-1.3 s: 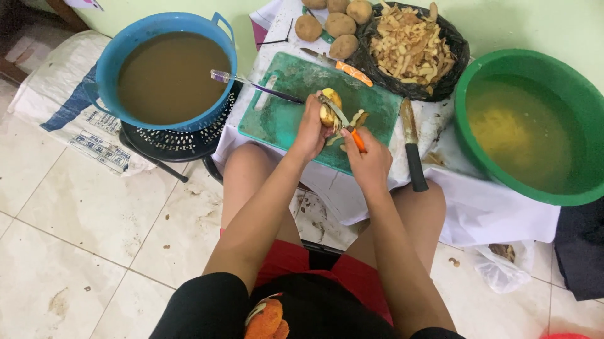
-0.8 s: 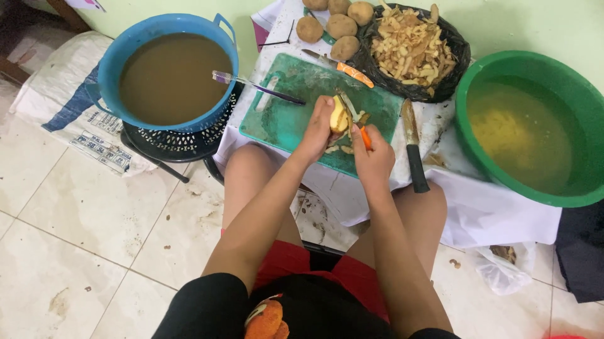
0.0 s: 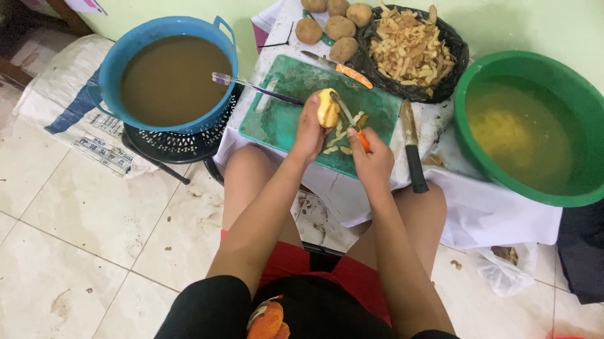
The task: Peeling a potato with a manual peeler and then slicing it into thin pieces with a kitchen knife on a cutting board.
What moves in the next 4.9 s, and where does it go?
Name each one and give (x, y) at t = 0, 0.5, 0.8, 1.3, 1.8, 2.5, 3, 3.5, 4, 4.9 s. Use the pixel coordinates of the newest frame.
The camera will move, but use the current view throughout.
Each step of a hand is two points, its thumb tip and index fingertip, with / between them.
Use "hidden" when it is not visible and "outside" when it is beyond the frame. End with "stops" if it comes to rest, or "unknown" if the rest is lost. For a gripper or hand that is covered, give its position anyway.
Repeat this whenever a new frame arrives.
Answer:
partly peeled yellow potato: (327, 108) (339, 115) (342, 118) (345, 121) (343, 120) (326, 106) (329, 109) (329, 104) (336, 110) (333, 113)
left hand: (316, 95)/(330, 92) (331, 99)/(341, 96) (336, 100)/(347, 98) (340, 105)/(350, 103) (336, 104)/(346, 105) (312, 91)/(321, 100) (317, 94)/(326, 101) (314, 91)/(325, 96) (324, 99)/(338, 99) (322, 99)/(336, 94)
right hand: (350, 132)/(356, 145) (357, 127)/(359, 145) (359, 126)/(362, 147) (363, 123)/(364, 147) (361, 125)/(364, 148) (343, 134)/(353, 146) (347, 132)/(354, 148) (342, 133)/(352, 146) (348, 132)/(353, 145) (354, 130)/(358, 149)

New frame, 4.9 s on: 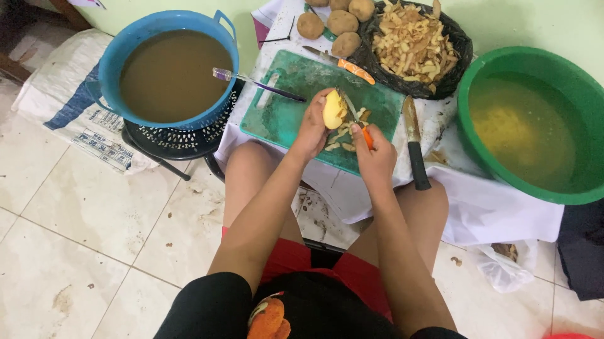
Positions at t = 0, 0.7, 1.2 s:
small knife with solid orange handle: (360, 123) (372, 115) (358, 123)
right hand: (356, 127)/(360, 146) (372, 118)/(367, 141) (352, 126)/(361, 144)

